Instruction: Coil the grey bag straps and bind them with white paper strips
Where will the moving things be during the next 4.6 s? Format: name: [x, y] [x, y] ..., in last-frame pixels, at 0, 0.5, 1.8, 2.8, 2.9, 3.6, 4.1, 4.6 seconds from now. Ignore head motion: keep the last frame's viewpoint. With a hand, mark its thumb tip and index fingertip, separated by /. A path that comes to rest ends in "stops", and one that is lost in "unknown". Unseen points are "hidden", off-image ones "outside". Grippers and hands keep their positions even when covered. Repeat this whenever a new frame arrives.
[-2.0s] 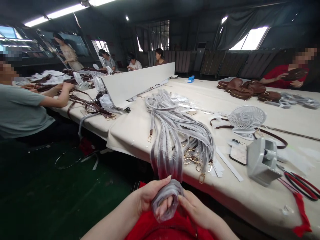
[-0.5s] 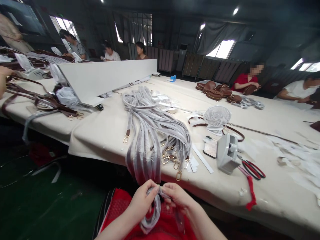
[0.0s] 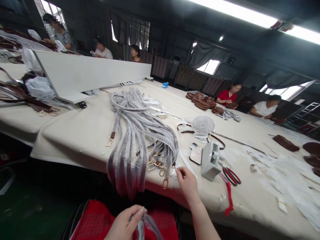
grey plastic-wrapped bag strap: [146, 225] [145, 222] outside outside outside outside outside outside
white paper strip: [182, 161] [183, 160] [144, 231] [129, 228] [132, 223] [127, 216] [131, 225] [130, 228]
left hand: [145, 209]/[147, 216] [145, 208]/[147, 214] [134, 206]/[138, 214] [134, 219]/[130, 231] [134, 221]/[129, 234] [129, 217]/[124, 230] [129, 226]/[126, 232] [129, 235]/[124, 237]
right hand: [175, 172]/[174, 173] [181, 168]/[179, 171] [164, 223]/[161, 227] [137, 212]/[134, 215] [137, 205]/[134, 204] [130, 215]/[129, 228] [131, 222]/[132, 229] [127, 232]/[132, 230]

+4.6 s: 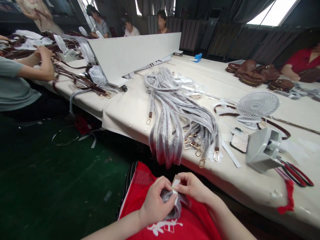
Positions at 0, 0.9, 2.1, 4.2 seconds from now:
grey plastic-wrapped bag strap: [173, 205] [170, 205] [165, 201] [186, 178]
white paper strip: [175, 189] [173, 199] [170, 191] [185, 180]
left hand: [174, 193]/[170, 193] [172, 195]/[171, 194] [168, 193]/[173, 194] [187, 174]/[186, 168]
right hand: [172, 191]/[175, 190] [170, 197]/[177, 191] [176, 193]/[170, 197] [250, 170]/[243, 172]

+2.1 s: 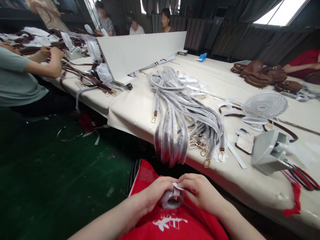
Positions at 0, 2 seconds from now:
grey plastic-wrapped bag strap: [171, 198] [192, 176]
white paper strip: [177, 189] [191, 178]
left hand: [174, 190]/[180, 192] [193, 172]/[191, 167]
right hand: [182, 190]/[176, 194] [257, 171]/[248, 173]

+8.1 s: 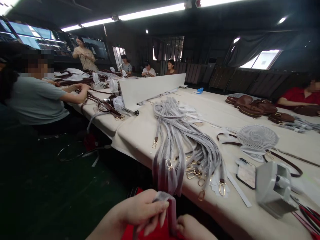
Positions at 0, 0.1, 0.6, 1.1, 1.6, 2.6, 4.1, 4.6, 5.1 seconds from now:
grey plastic-wrapped bag strap: [167, 205] [170, 205] [179, 213] [177, 216] [193, 212] [189, 213] [188, 191] [178, 199] [181, 199]
left hand: [171, 206]/[160, 228] [176, 214]/[162, 237] [161, 223]/[150, 232] [166, 192]/[163, 203] [160, 180]/[163, 187] [161, 202]/[168, 200] [181, 182]/[183, 185] [177, 184]/[182, 214] [179, 207]/[181, 202]
right hand: [175, 220]/[174, 229] [179, 210]/[175, 210] [201, 202]/[212, 218] [189, 211]/[202, 224] [199, 205]/[206, 225] [205, 221]/[208, 229] unknown

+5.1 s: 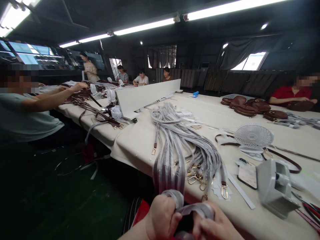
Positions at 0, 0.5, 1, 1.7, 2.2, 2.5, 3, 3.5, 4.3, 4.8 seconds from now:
grey plastic-wrapped bag strap: [182, 205] [175, 204] [174, 192] [159, 184] [159, 178] [176, 195] [177, 224] [176, 225] [184, 234] [184, 233]
left hand: [180, 213]/[182, 208] [168, 184]/[181, 219] [182, 209]/[179, 190] [149, 166]/[160, 180] [159, 172]/[161, 166] [187, 212]/[178, 201] [185, 215]/outside [183, 192]/[183, 194] [182, 212]/[177, 225] unknown
right hand: [192, 219]/[188, 231] [173, 218]/[168, 217] [195, 230]/[190, 231] [183, 205]/[180, 199] outside [199, 204]/[193, 221] [190, 206]/[183, 223] [180, 218]/[178, 222] [213, 189]/[210, 196] [215, 186]/[215, 183]

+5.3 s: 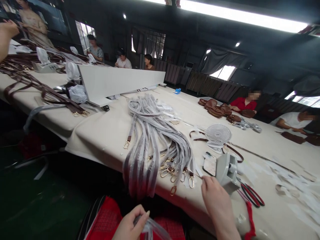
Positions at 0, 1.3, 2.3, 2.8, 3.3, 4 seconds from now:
grey plastic-wrapped bag strap: [150, 228] outside outside outside outside outside
white paper strip: [199, 174] [166, 234] [148, 221] [148, 218] [149, 221] [145, 227]
left hand: [151, 212]/[143, 224] [144, 210]/[143, 222] [147, 224]/[143, 237] [146, 219]/[143, 230] [146, 223]/[142, 218] [145, 222]/[147, 224]
right hand: [205, 182]/[202, 180] [184, 232]/outside [148, 204]/[147, 204] [147, 212]/[148, 220] [147, 223]/[150, 225] [155, 228]/[142, 228]

